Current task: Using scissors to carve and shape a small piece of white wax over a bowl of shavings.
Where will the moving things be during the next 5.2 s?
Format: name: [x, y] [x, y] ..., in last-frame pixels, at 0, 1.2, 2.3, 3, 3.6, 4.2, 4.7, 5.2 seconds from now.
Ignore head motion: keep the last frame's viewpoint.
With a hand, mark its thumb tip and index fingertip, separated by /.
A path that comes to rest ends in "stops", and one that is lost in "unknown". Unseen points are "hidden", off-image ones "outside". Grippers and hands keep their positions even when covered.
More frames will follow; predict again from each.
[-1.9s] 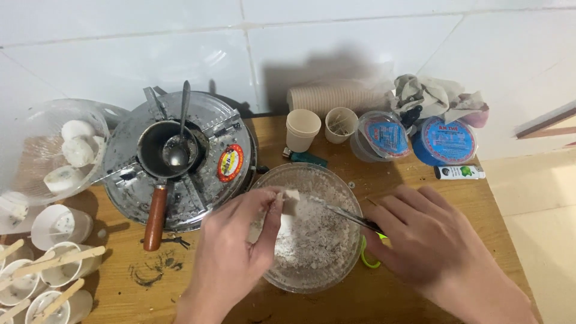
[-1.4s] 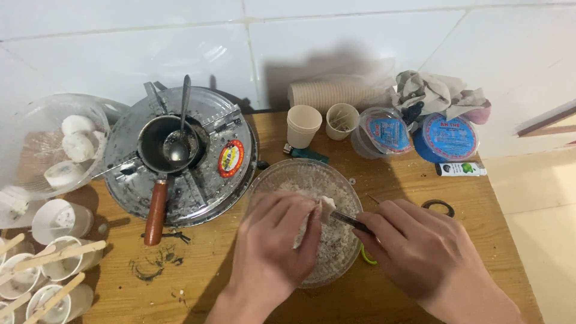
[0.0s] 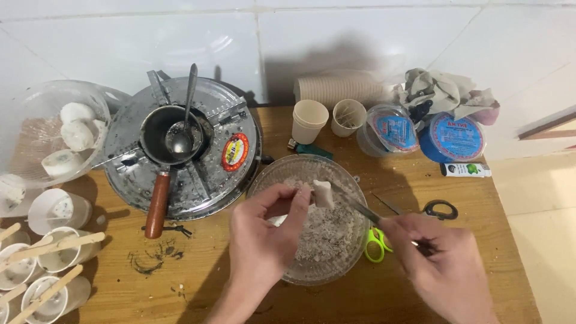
small white wax piece: [322, 193] [338, 198] [326, 221] [331, 215] [325, 230] [316, 211] [306, 205] [304, 210]
slim metal knife with dark handle: [371, 215] [355, 185] [341, 212] [348, 199] [355, 204] [350, 192] [340, 224] [331, 226]
left hand: [306, 193]/[317, 194] [334, 213]/[335, 197] [322, 231]/[322, 219] [333, 300]/[335, 210] [316, 236]/[322, 206] [311, 222]/[304, 196] [302, 219]/[292, 195] [303, 220]/[294, 202]
right hand: [384, 229]/[377, 233] [341, 224]/[327, 202] [337, 226]/[340, 218] [337, 224]/[335, 221] [338, 235]/[328, 226] [362, 204]/[337, 201] [327, 225]/[319, 184] [322, 230]/[316, 183]

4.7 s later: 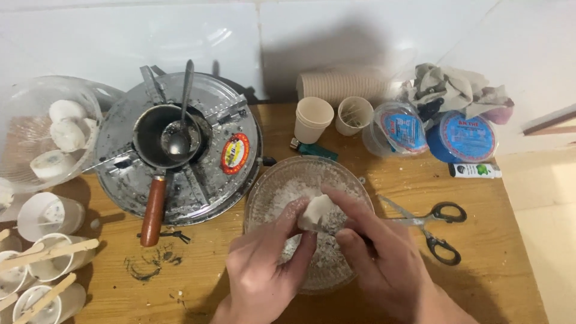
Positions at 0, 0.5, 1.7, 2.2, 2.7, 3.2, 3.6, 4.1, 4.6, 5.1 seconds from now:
slim metal knife with dark handle: [351, 230] [341, 233] [322, 234] [321, 237] [328, 225] [343, 229] [334, 237] [331, 240] [331, 231] [332, 234]
left hand: [311, 226]/[300, 202] [312, 228]/[303, 209] [314, 231]/[305, 214] [314, 231]/[308, 211] [315, 230]/[303, 216] [312, 231]/[299, 213] [312, 230]/[306, 211] [316, 236]/[306, 214] [316, 234]/[302, 213] [315, 229]/[307, 211]
right hand: [338, 231]/[328, 187] [331, 237]/[325, 186] [330, 241]/[322, 189] [332, 243]/[322, 201] [331, 236]/[320, 196] [337, 238]/[324, 190] [330, 245]/[322, 186] [327, 248]/[319, 186] [329, 243]/[319, 195] [329, 243]/[317, 198]

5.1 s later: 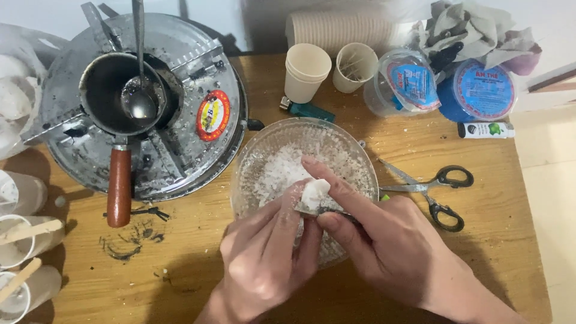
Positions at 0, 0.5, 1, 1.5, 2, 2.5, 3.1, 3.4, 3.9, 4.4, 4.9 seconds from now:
slim metal knife with dark handle: [329, 212] [333, 219] [330, 202] [331, 208] [331, 198] [325, 195] [327, 198] [323, 194] [339, 202] [346, 191] [334, 206]
left hand: [311, 208]/[301, 188] [320, 212]/[304, 187] [316, 212]/[300, 192] [314, 213]/[298, 192] [313, 211]/[299, 189] [317, 212]/[300, 190] [319, 214]/[302, 193] [319, 217]/[299, 193] [311, 214]/[295, 190] [309, 211]/[294, 190] [316, 216]/[297, 191]
right hand: [326, 223]/[313, 172] [331, 229]/[315, 169] [331, 215]/[310, 166] [331, 218]/[314, 169] [334, 212]/[314, 161] [333, 207]/[315, 163] [333, 211]/[316, 173] [333, 210]/[313, 176] [338, 217]/[330, 173] [346, 201]/[333, 156] [329, 216]/[312, 167]

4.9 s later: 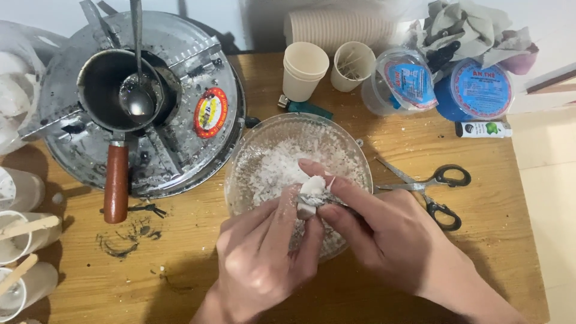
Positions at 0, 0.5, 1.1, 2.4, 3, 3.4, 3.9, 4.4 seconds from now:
slim metal knife with dark handle: [331, 202] [330, 192] [327, 197] [324, 191] [344, 195] [332, 194] [333, 186] [327, 207]
left hand: [313, 212]/[294, 186] [316, 212]/[298, 189] [319, 210]/[304, 199] [316, 211]/[301, 189] [313, 210]/[302, 193] [314, 211]/[302, 190] [315, 217]/[298, 190] [314, 218]/[293, 190]
right hand: [327, 212]/[310, 163] [332, 209]/[317, 159] [339, 208]/[317, 172] [332, 204]/[314, 172] [342, 209]/[316, 164] [334, 208]/[313, 174] [342, 198]/[307, 182] [327, 215]/[302, 172]

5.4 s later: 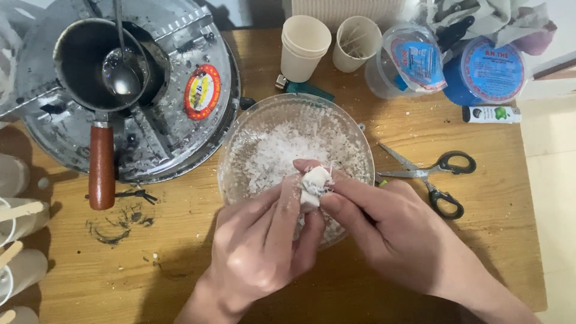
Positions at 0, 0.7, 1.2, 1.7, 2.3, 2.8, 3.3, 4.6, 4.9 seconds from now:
slim metal knife with dark handle: [326, 191] [343, 173] [327, 196] [322, 206] [323, 198] [323, 187] [322, 188] [322, 194] [323, 194]
right hand: [326, 202]/[299, 171] [352, 185]/[372, 201] [332, 203]/[315, 146] [325, 212]/[308, 148] [330, 208]/[309, 149] [330, 199]/[309, 148] [332, 196]/[311, 153] [324, 204]/[311, 163] [324, 210]/[308, 148]

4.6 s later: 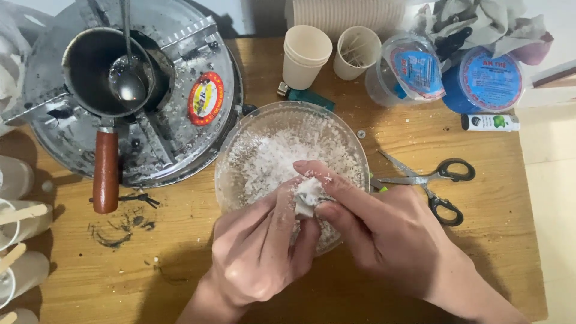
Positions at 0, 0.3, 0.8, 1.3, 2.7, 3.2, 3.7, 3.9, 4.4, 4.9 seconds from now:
slim metal knife with dark handle: [324, 200] [325, 200] [322, 195] [321, 210] [318, 198] [319, 203] [315, 214] [311, 218] [315, 219] [318, 197]
right hand: [326, 210]/[313, 170] [326, 216]/[310, 155] [331, 205]/[312, 166] [324, 215]/[307, 165] [330, 211]/[304, 182] [327, 214]/[313, 201] [324, 221]/[301, 170] [322, 221]/[299, 163] [324, 223]/[301, 165] [325, 209]/[307, 191]

